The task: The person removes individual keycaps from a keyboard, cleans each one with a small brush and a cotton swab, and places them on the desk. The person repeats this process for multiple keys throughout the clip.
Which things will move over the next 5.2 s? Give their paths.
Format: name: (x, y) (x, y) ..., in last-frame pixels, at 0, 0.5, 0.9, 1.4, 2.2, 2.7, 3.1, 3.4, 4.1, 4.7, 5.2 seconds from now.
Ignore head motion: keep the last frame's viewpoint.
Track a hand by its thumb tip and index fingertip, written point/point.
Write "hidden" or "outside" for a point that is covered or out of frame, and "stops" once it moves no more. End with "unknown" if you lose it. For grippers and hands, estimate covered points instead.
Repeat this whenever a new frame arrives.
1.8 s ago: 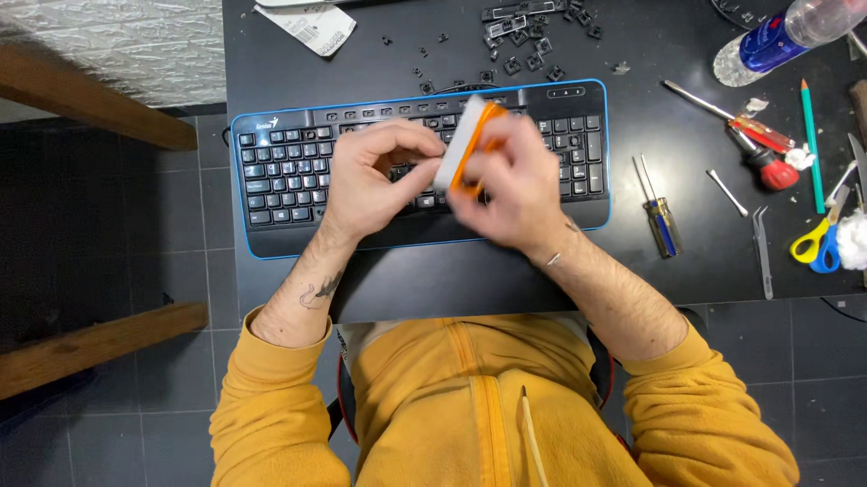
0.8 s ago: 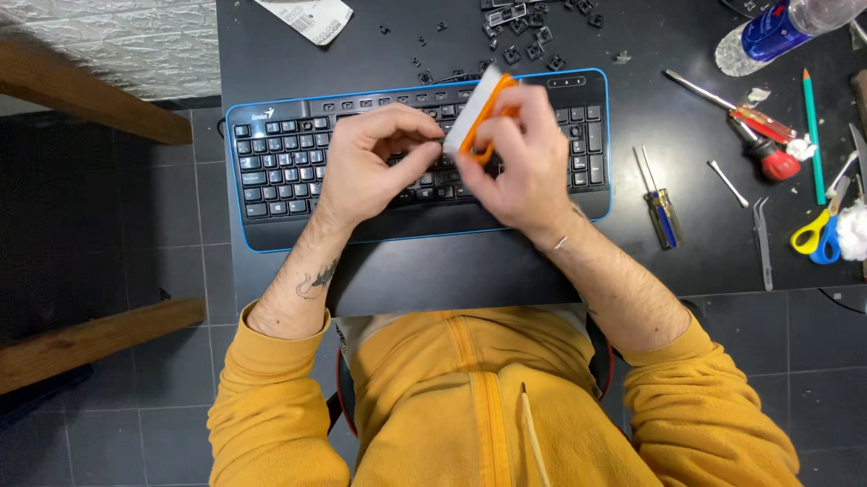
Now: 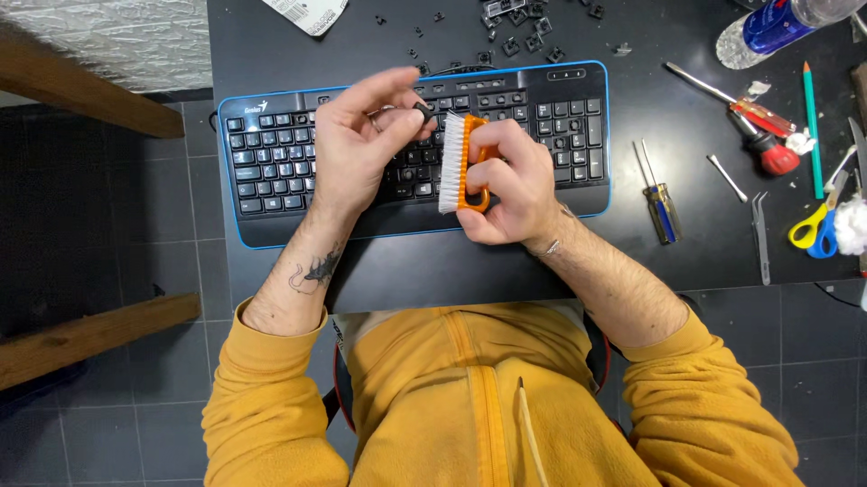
orange nail brush with white bristles: (461, 164) (451, 152) (490, 93) (455, 162) (474, 125) (475, 117) (467, 120) stops
small black keycap: (424, 111) (434, 121) (444, 136) (419, 108) (408, 110) (288, 88) (293, 105) (325, 107) (321, 112) stops
left hand: (419, 113)/(416, 96) (434, 123)/(434, 110) (441, 133)/(442, 122) (421, 118)/(421, 91) (398, 107)/(403, 97) (290, 94)/(292, 76) (292, 111)/(291, 99) (325, 113)/(324, 100) (350, 115)/(346, 104) stops
right hand: (461, 210)/(475, 185) (453, 185)/(468, 170) (465, 135)/(486, 133) (459, 210)/(471, 185) (470, 169)/(487, 150) (474, 159)/(491, 146) (467, 161)/(484, 145) (464, 162)/(481, 145) (463, 161)/(480, 147) stops

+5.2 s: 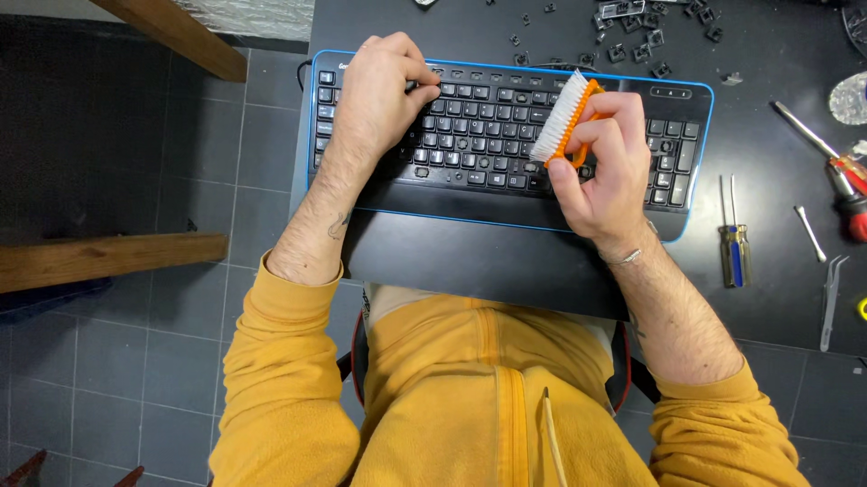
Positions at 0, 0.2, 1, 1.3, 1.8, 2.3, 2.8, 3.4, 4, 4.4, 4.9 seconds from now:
orange nail brush with white bristles: (566, 119) (563, 120) (558, 121) (556, 122) (551, 122) (550, 126) (545, 126) (553, 125) (518, 161) (505, 200) (522, 215)
left hand: (438, 89)/(436, 81) (439, 88)/(436, 80) (440, 88)/(439, 80) (439, 87)/(437, 79) (440, 87)/(437, 80) (436, 85)/(435, 82) (435, 89)/(435, 87) (390, 82)/(431, 63) (373, 50)/(412, 20) (431, 24)/(467, 27) (575, 23)/(592, 12)
right hand: (554, 157)/(570, 148) (553, 158)/(568, 148) (550, 158)/(564, 146) (548, 156)/(562, 147) (543, 156)/(558, 148) (539, 154)/(556, 147) (536, 157)/(552, 151) (538, 161)/(557, 152) (503, 193)/(526, 182) (494, 238)/(512, 222) (512, 256)/(524, 232)

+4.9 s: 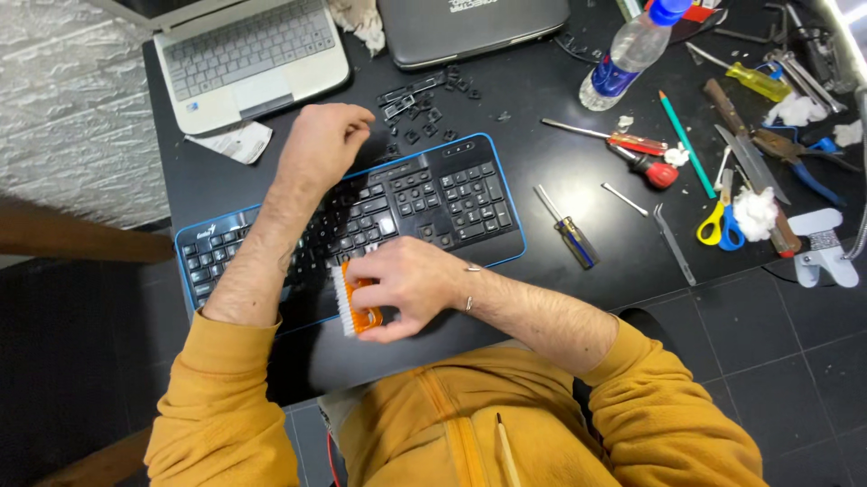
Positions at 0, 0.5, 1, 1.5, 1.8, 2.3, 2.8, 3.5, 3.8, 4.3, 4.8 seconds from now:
orange nail brush with white bristles: (354, 299) (363, 300) (356, 281) (363, 246) (364, 222) (361, 254) (363, 259) (368, 205) (359, 267) (374, 190) (359, 214)
small black keycap: hidden hidden (360, 132) (323, 204) (351, 235) (333, 219) (321, 207) (346, 233) (326, 209) (334, 221) (345, 228)
left hand: (365, 130)/(373, 119) (409, 132)/(416, 126) (350, 134)/(359, 120) (323, 209)/(317, 192) (354, 237)/(342, 219) (333, 223)/(329, 215) (327, 216)/(321, 209) (347, 235)/(343, 225) (333, 216)/(327, 209) (340, 226)/(334, 209) (348, 231)/(343, 220)
right hand: (357, 336)/(366, 311) (369, 338)/(379, 311) (358, 322)/(371, 298) (365, 288)/(378, 264) (357, 266)/(375, 244) (366, 286)/(373, 268) (372, 289)/(380, 266) (356, 240)/(382, 228) (374, 296)/(382, 271) (367, 218)/(386, 215) (353, 258)/(371, 242)

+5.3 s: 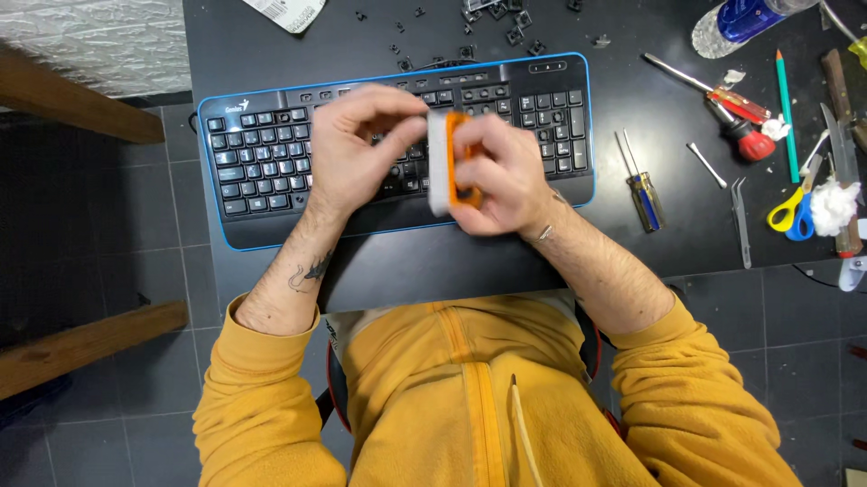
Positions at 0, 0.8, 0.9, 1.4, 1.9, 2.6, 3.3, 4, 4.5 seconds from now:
orange nail brush with white bristles: (448, 162) (481, 81) (485, 85) (465, 102) (453, 159) (448, 139) (525, 54) (527, 58) (523, 75)
small black keycap: (425, 116) (435, 127) (435, 129) (432, 127) (420, 111) (421, 114) (444, 149) (449, 146) (479, 179)
left hand: (425, 122)/(423, 111) (435, 132)/(433, 126) (433, 131)/(433, 123) (430, 129)/(428, 112) (421, 118)/(412, 100) (424, 122)/(419, 108) (448, 154)/(430, 96) (450, 152)/(450, 138) (479, 184)/(480, 170)
right hand: (452, 194)/(461, 173) (445, 130)/(475, 132) (452, 127)/(477, 131) (445, 142)/(470, 143) (462, 189)/(471, 175) (457, 161)/(468, 157) (525, 68)/(537, 82) (553, 75)/(534, 75) (553, 78)/(537, 85)

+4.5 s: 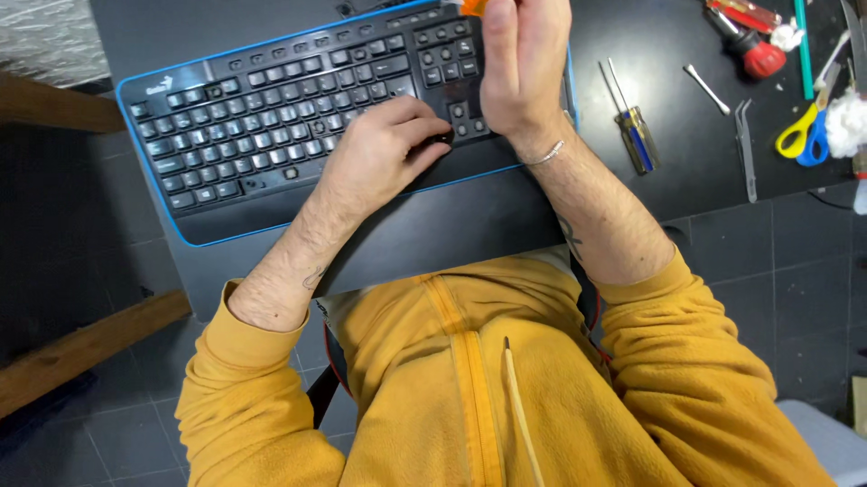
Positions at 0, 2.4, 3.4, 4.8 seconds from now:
orange nail brush with white bristles: (473, 7) outside outside (394, 57)
left hand: (447, 144)/(446, 128) (446, 123)/(444, 117) outside (377, 76)/(362, 47)
right hand: (506, 6)/(494, 17) outside outside (390, 103)/(414, 83)

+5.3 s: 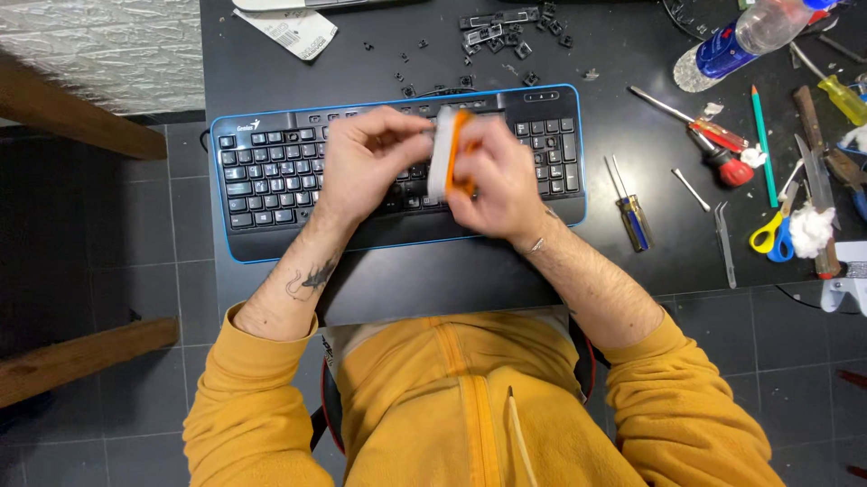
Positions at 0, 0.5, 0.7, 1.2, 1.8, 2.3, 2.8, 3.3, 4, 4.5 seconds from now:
orange nail brush with white bristles: (450, 153) (453, 200) (456, 178) (460, 145) (455, 182) (505, 91) (479, 110) (456, 148) (495, 92) (490, 99)
small black keycap: (431, 134) (417, 123) (433, 138) (434, 139) (421, 127) (434, 147) (437, 150) (433, 146) (464, 180) (452, 163)
left hand: (432, 139)/(428, 120) (425, 135)/(423, 117) (432, 145)/(427, 133) (435, 145)/(430, 129) (426, 139)/(423, 126) (435, 152)/(427, 135) (437, 153)/(430, 138) (436, 152)/(430, 136) (464, 186)/(465, 168) (456, 173)/(456, 156)
right hand: (450, 188)/(463, 177) (467, 217)/(471, 204) (462, 204)/(472, 191) (462, 171)/(477, 170) (475, 187)/(471, 187) (504, 107)/(507, 118) (456, 140)/(476, 143) (462, 171)/(472, 169) (488, 104)/(506, 113) (485, 115)/(501, 121)

